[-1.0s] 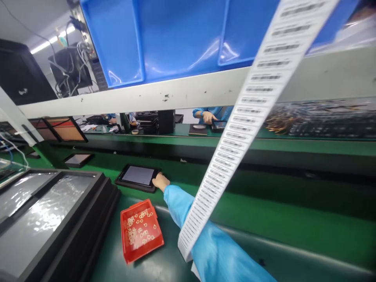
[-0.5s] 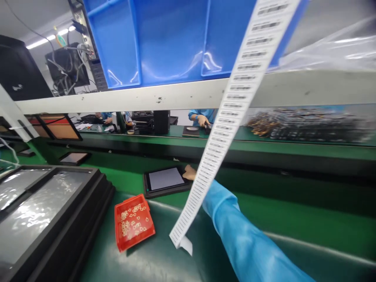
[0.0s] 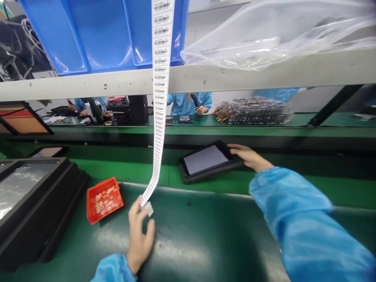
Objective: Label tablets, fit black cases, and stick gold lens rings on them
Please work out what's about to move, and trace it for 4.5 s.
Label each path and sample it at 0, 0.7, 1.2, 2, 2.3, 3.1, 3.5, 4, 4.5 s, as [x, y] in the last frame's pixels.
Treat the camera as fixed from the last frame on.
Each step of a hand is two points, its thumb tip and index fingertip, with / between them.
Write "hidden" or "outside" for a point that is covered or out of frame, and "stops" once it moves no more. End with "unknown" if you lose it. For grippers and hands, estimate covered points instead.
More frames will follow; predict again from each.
black tablet: [206, 160] [231, 268] [243, 275] [243, 275] [243, 275] [239, 267] [278, 265] outside [238, 268]
black foam tray case: [209, 165] [228, 262] [238, 277] [238, 277] [238, 277] [235, 274] [274, 280] [236, 269] [251, 276]
long white barcode label strip: [160, 114] [155, 118] [169, 123] [167, 154] stops
small white barcode label: hidden hidden [197, 230] [244, 276] outside outside hidden hidden hidden
left hand: [150, 222]/[154, 213] [169, 228]/[169, 213] [195, 234]/[200, 223] [185, 241]/[180, 214] outside outside/[204, 268] outside outside/[205, 281] [192, 200]/[193, 199]
right hand: [227, 149]/[224, 146] [205, 213]/[196, 212] [203, 232]/[202, 231] [250, 279]/outside outside outside/[264, 277] outside/[268, 276] outside/[313, 272] [255, 273]/[247, 249]

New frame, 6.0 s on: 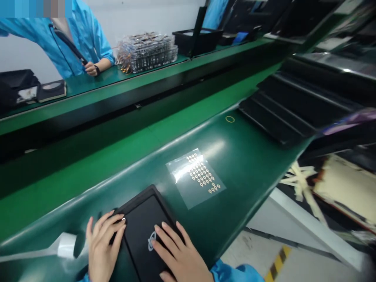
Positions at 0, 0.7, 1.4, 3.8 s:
black tablet: [150, 237] [150, 237] [150, 237] [141, 267]
black foam tray case: [150, 237] [150, 237] [150, 237] [144, 270]
left hand: [122, 225]/[124, 222] [117, 217]/[118, 214] [98, 238]/[100, 228] outside
right hand: [160, 276]/[149, 242] [195, 178]/[194, 180] [181, 198]/[181, 197] [143, 279]/[129, 266]

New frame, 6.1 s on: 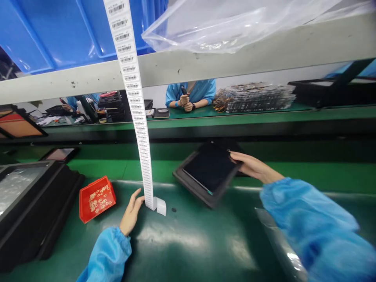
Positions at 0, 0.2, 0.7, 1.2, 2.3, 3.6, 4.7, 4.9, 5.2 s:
black tablet: [210, 167] [226, 242] [215, 260] [215, 260] [215, 260] [231, 278] [223, 279] stops
black foam tray case: [207, 176] [227, 243] [223, 271] stops
long white barcode label strip: [136, 106] [133, 110] [139, 115] [142, 133] [165, 163] stops
small white barcode label: hidden hidden [171, 221] [204, 254] outside hidden hidden hidden hidden
small black piece: [174, 210] [174, 210] [174, 210] [174, 210] [174, 210] hidden hidden hidden [190, 208]
left hand: [141, 199]/[141, 190] [153, 220]/[146, 208] [171, 223]/[170, 213] [177, 241]/[173, 218] outside/[203, 262] [174, 208]/[175, 206] [185, 207]/[186, 209] [187, 210]/[187, 211] [190, 223]/[194, 222]
right hand: [227, 156]/[223, 155] [226, 193]/[219, 189] [181, 230]/[178, 229] [213, 253]/[215, 260] [258, 275]/[256, 270] [249, 255]/[237, 232] outside/[210, 281] outside/[210, 281] outside

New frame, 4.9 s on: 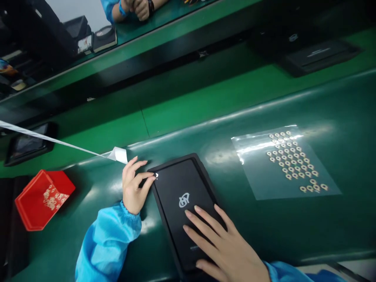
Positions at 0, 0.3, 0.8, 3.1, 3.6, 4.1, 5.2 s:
gold lens ring: hidden hidden hidden [270, 146] [175, 231] [158, 233] [162, 185]
small black piece: hidden [156, 169] hidden [112, 177] stops
left hand: [152, 174]/[152, 175] [158, 186]/[161, 184] [160, 183]/[162, 184] [122, 204]/[124, 197] [168, 228]/[173, 229] [159, 236]/[162, 237] [150, 197]/[161, 189]
right hand: [199, 252]/[183, 227] [205, 257]/[187, 234] [210, 262]/[192, 237] [264, 148]/[268, 150] [175, 231]/[176, 232] [161, 239]/[159, 247] [163, 180]/[163, 184]

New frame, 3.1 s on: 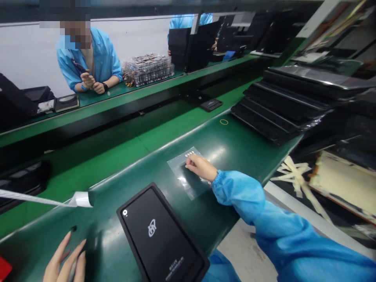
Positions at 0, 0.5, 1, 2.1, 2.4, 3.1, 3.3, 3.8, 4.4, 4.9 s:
black tablet: [159, 237] [159, 237] [159, 237] [159, 237] [159, 237] [143, 183] [129, 144] [170, 126] stops
black foam tray case: [160, 238] [160, 238] [160, 238] [160, 238] [160, 238] [144, 186] [131, 146] [171, 128] stops
black tablet: [21, 182] [21, 182] [21, 182] [21, 182] [21, 182] [21, 182] [21, 182] [77, 163] [162, 190] [160, 236]
black foam tray case: [22, 186] [22, 186] [22, 186] [22, 186] [22, 186] [22, 186] [22, 186] [78, 168] [159, 201] [167, 240]
long white barcode label strip: [38, 200] [38, 200] [38, 200] [38, 200] [38, 200] [38, 200] [38, 200] [38, 200] outside outside
gold lens ring: [186, 164] [132, 245] [120, 257] [125, 216] [126, 214] [130, 166] hidden hidden hidden hidden
left hand: [84, 253]/[87, 243] [128, 248]/[132, 247] [122, 261]/[126, 264] [115, 233]/[126, 221] [115, 230]/[125, 217] [91, 234]/[92, 219] [36, 214]/[23, 206] [53, 176]/[54, 180] [78, 222]/[74, 222] [97, 225]/[97, 214]
right hand: [185, 167]/[187, 167] [130, 241]/[132, 244] [121, 257]/[119, 266] [126, 211]/[126, 214] [136, 208]/[125, 202] [154, 223]/[143, 210] [138, 165]/[132, 159] [100, 149]/[104, 153] [149, 152]/[151, 156] [109, 211]/[107, 214]

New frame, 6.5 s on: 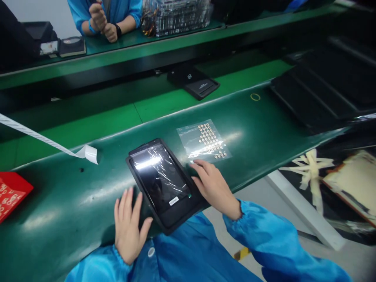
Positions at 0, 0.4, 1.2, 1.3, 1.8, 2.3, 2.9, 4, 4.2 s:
black tablet: [160, 179] [149, 178] [181, 182] [158, 188] [165, 190] stops
black foam tray case: [164, 188] [155, 193] [166, 191] stops
small white barcode label: [174, 201] [158, 206] hidden hidden hidden hidden hidden hidden hidden
small black piece: [82, 170] [82, 170] [74, 177] hidden hidden hidden [136, 153] hidden hidden
left hand: [150, 211]/[148, 192] [128, 204]/[128, 185] [86, 176]/[80, 172] [83, 170]/[80, 169] [117, 165]/[117, 163] [136, 167]/[141, 162] [139, 168]/[143, 164] [116, 152]/[121, 162] [96, 170]/[99, 176]
right hand: [189, 179]/[185, 170] [173, 191]/[169, 172] [185, 169]/[182, 157] [168, 177]/[166, 163] [141, 241]/[126, 212] [171, 230]/[150, 218] [165, 222]/[152, 218] [201, 156]/[195, 156] [212, 144]/[209, 147]

